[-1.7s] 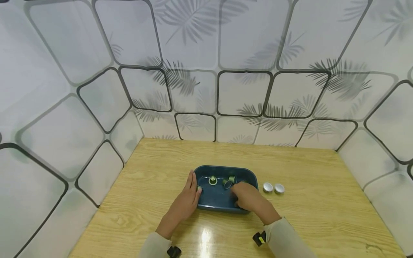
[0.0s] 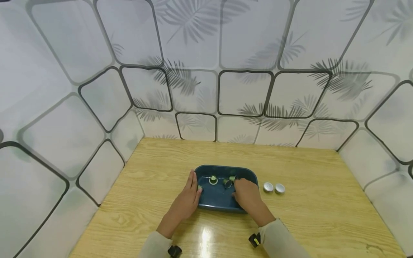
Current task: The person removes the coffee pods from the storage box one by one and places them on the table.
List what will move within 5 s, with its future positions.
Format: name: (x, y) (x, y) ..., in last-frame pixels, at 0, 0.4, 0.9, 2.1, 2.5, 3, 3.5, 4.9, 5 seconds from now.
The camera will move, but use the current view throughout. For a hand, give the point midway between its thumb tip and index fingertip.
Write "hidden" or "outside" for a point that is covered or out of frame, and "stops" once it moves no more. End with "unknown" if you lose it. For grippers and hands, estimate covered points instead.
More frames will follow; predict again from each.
green coffee pod with silver lid: hidden hidden (234, 195) (232, 190) (233, 189) (237, 189) (242, 190) (258, 194) (259, 194)
right hand: (234, 193) (235, 194) (233, 198) (230, 191) (231, 190) (236, 190) (241, 190) (256, 194) (257, 194)

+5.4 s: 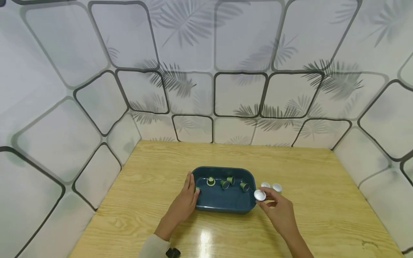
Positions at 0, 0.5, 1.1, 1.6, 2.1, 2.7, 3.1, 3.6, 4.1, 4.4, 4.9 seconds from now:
green coffee pod with silver lid: (259, 195) (270, 195) (278, 194) (286, 191) stops
right hand: (258, 195) (267, 195) (276, 194) (283, 191) (288, 188) stops

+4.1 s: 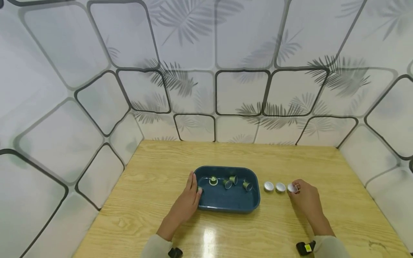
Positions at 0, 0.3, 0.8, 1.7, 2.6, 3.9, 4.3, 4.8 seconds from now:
right hand: (291, 189) (291, 188) (293, 189) (287, 187) (257, 187) (240, 187) (240, 191) (241, 191)

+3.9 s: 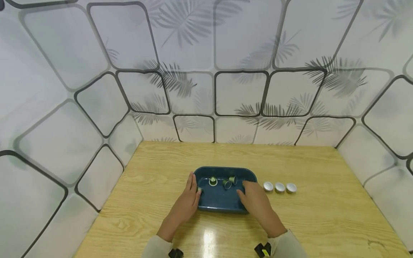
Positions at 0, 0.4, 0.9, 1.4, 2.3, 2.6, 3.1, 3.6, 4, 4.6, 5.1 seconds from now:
right hand: (239, 187) (240, 191) (241, 191) (241, 188) (236, 192) (234, 192) (233, 187) (233, 188) (233, 189) stops

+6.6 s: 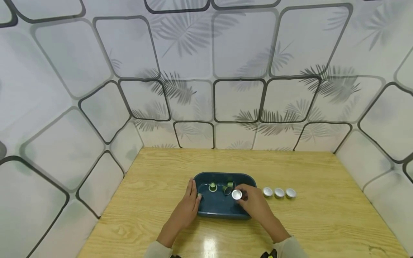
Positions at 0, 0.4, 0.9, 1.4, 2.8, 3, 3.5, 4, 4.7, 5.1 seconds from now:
green coffee pod with silver lid: (237, 194) (241, 195) (247, 195) (256, 192) (282, 192) (287, 192) (295, 191) (301, 189) (306, 191) (305, 193)
right hand: (236, 196) (240, 196) (245, 197) (254, 194) (280, 193) (284, 194) (293, 193) (299, 191) (304, 192) (304, 193)

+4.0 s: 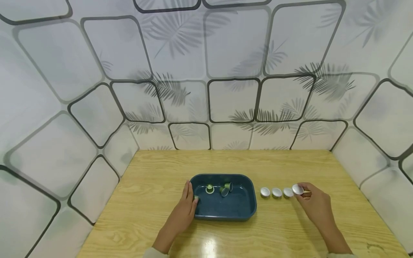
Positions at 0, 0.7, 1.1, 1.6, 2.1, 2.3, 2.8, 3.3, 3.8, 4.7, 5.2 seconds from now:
right hand: (296, 191) (301, 192) (301, 193) (301, 193) (301, 194) (302, 194) (307, 195) (294, 193) (271, 190) (237, 190) (227, 192)

